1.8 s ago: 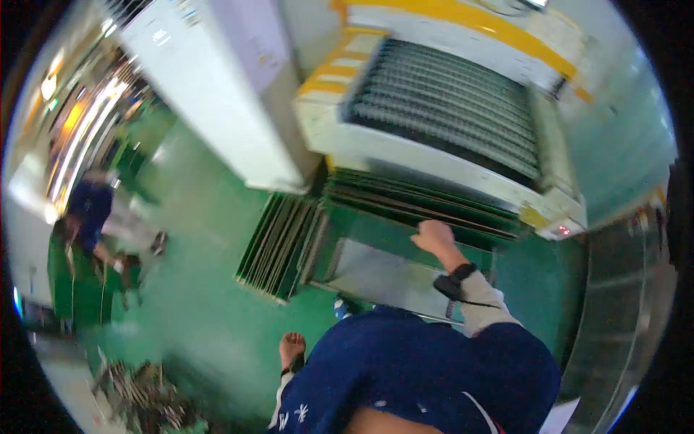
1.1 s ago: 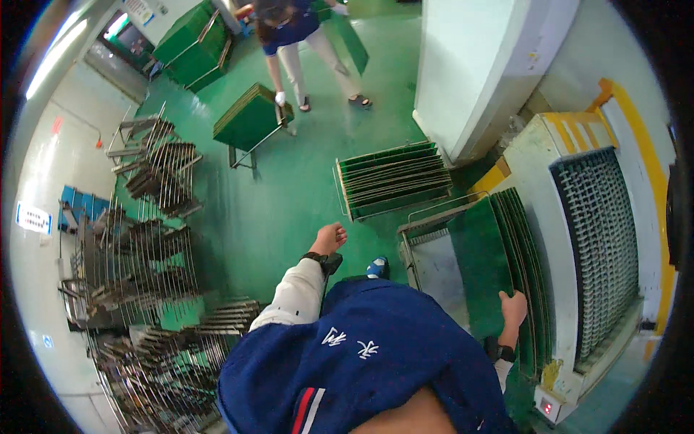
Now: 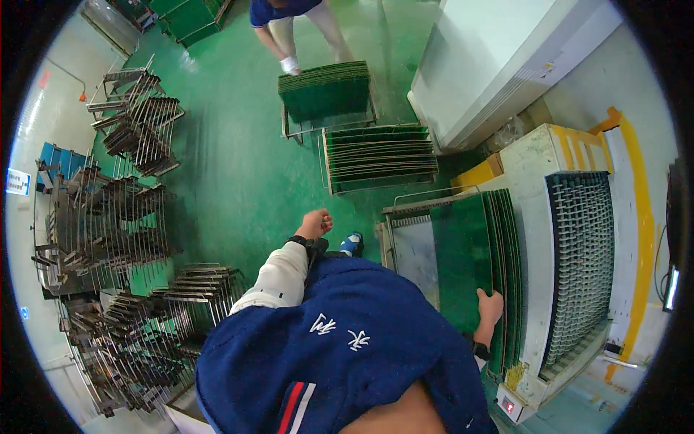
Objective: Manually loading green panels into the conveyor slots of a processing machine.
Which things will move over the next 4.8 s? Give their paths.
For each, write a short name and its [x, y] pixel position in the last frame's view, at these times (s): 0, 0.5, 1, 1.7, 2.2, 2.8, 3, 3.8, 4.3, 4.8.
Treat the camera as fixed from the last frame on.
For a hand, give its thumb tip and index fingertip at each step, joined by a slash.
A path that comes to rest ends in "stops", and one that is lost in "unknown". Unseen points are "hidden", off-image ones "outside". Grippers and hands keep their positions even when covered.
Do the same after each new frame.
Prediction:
green circuit board panel: [389, 19] [389, 19] [358, 47] [394, 81] [459, 66] [596, 233] [594, 267] [584, 303] [590, 278] [596, 277]
green circuit board panel: [462, 263] [461, 262] [463, 257] [461, 260] [463, 279] stops
left hand: [326, 211]/[325, 215] [285, 78]/[263, 80] [315, 54]/[306, 50] [302, 87]/[303, 86] [255, 83]/[258, 75] [469, 97]/[473, 90] [519, 120]/[522, 113] [332, 137]/[335, 139] [292, 182]/[295, 183] [302, 182]/[305, 183]
right hand: [481, 292]/[488, 292] [480, 294]/[488, 296] [477, 294]/[489, 296] [476, 293]/[488, 296] [494, 222]/[503, 208] [550, 265]/[551, 250] [556, 312]/[560, 297] [561, 308]/[560, 308] [571, 280]/[569, 282] [574, 277]/[568, 272]

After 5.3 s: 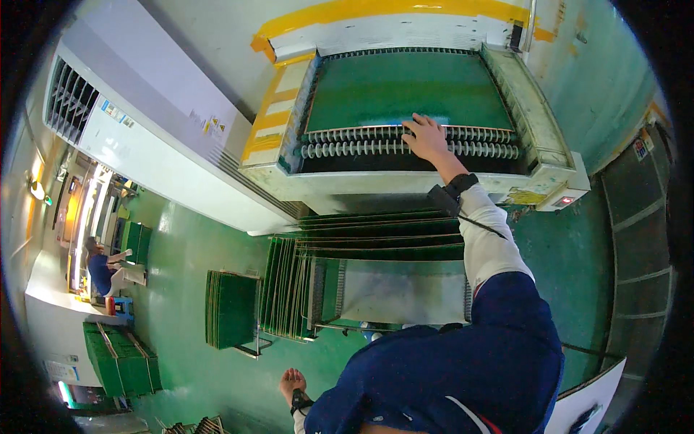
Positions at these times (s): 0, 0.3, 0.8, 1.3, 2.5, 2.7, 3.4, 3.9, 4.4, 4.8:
green circuit board panel: [407, 91] [403, 86] [375, 90] stops
green circuit board panel: [396, 266] [396, 266] [396, 266] [396, 266] [369, 261] stops
left hand: [285, 373]/[286, 372] [289, 380]/[292, 378] [294, 382]/[296, 380] [303, 369]/[305, 365] [301, 370]/[303, 366] [301, 369]/[304, 365] [305, 371]/[307, 368] stops
right hand: [407, 137]/[407, 122] [407, 127]/[407, 113] [400, 152]/[401, 142] [392, 264]/[386, 253] [403, 259]/[406, 247] [401, 260]/[405, 243] stops

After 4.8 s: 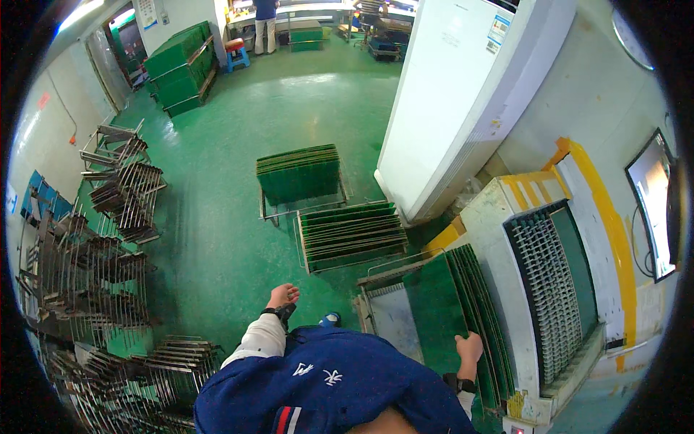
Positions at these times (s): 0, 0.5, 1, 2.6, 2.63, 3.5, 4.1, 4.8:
green circuit board panel: [436, 310] [437, 311] [438, 311] [438, 310] [438, 310] [437, 311] [435, 312] [498, 315]
left hand: [288, 285]/[292, 285] [289, 286]/[293, 286] [288, 286]/[292, 286] [287, 286]/[291, 287] [287, 286]/[290, 287] [284, 289]/[289, 289] [282, 296]/[286, 295] [305, 284]/[309, 284]
right hand: [458, 339]/[469, 336] [459, 338]/[472, 335] [460, 339]/[471, 334] [459, 338]/[471, 334] [460, 338]/[471, 334] [459, 338]/[469, 335] [457, 341]/[464, 338] [524, 365]/[534, 360]

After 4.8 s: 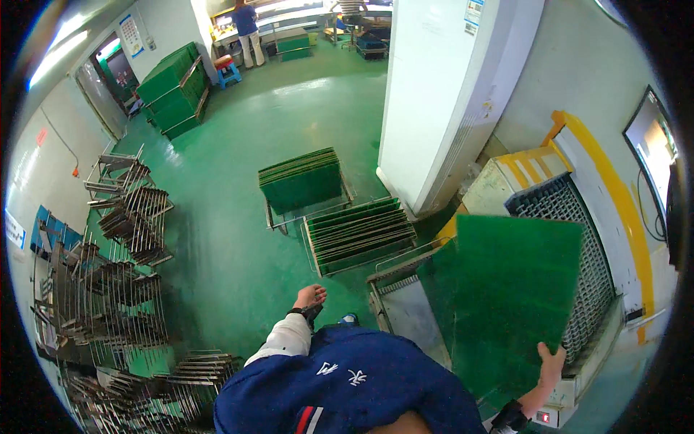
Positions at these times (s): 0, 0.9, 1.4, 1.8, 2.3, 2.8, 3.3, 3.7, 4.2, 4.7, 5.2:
green circuit board panel: [510, 298] [578, 279] [584, 263] [594, 270] [597, 266] [599, 261] [596, 270] stops
green circuit board panel: [439, 284] [439, 284] [439, 284] [439, 284] [439, 284] [439, 284] [439, 284] [439, 284] [439, 284] [462, 313] [464, 315]
left hand: [316, 286]/[320, 286] [299, 283]/[303, 284] [293, 284]/[297, 285] [292, 286]/[296, 287] [288, 291]/[291, 292] [282, 295]/[286, 296] [291, 291]/[295, 292] [296, 290]/[299, 291] [299, 286]/[302, 287] [299, 281]/[304, 283] [298, 280]/[302, 282]
right hand: [542, 347]/[552, 341] [555, 318]/[556, 318] [568, 292]/[564, 291] [557, 279]/[560, 279] [553, 274]/[562, 269] [559, 270]/[567, 264] [548, 278]/[553, 273] [497, 317]/[499, 313] [472, 331]/[483, 320] [453, 342]/[467, 330] [447, 344]/[461, 331]

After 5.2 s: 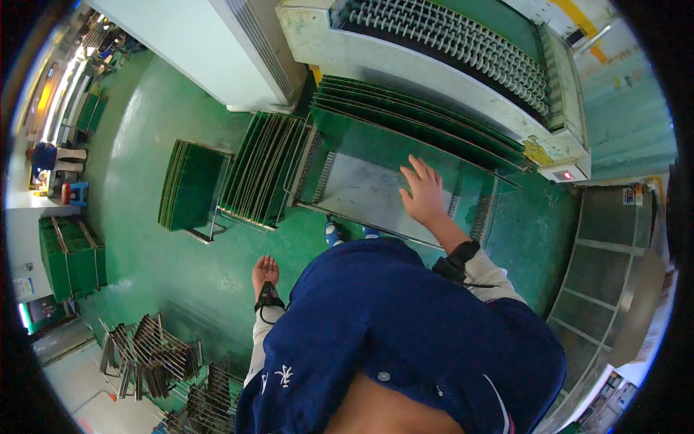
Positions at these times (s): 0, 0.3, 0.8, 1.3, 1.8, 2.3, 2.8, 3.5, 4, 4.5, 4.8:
green circuit board panel: [396, 152] [392, 152] [392, 156] [386, 163] [377, 142] [377, 147] [418, 109] [472, 40] [468, 41] [466, 36] [455, 21]
left hand: [258, 260]/[263, 257] [259, 259]/[263, 257] [262, 267]/[266, 263] [264, 272]/[267, 269] [271, 269]/[273, 265] [272, 267]/[275, 263] [275, 263]/[278, 259] [269, 257]/[273, 253] [269, 266]/[272, 264] stops
right hand: [406, 191]/[407, 170] [395, 172]/[393, 149] [393, 167]/[391, 149] [404, 166]/[410, 160] [419, 155]/[424, 143] [422, 164]/[427, 155] [496, 140]/[501, 125] [511, 109]/[509, 103] [479, 82]/[476, 83] [470, 77]/[454, 83] [466, 75]/[449, 78]

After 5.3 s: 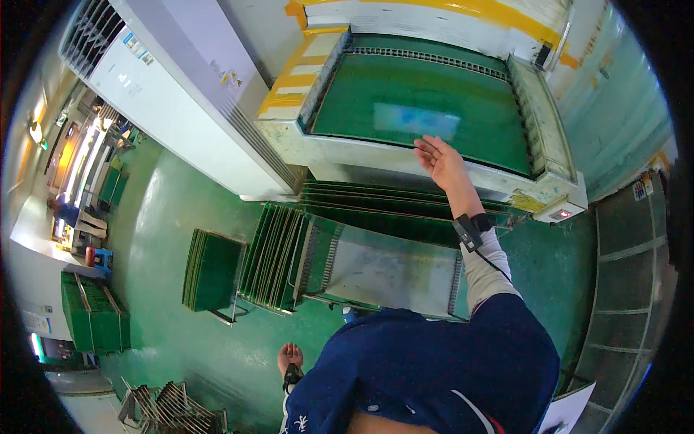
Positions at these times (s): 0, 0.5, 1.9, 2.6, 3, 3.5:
green circuit board panel: [388, 228] [388, 228] [368, 229] stops
right hand: [439, 137]/[426, 138] [392, 221]/[388, 218] [413, 231]/[417, 220] stops

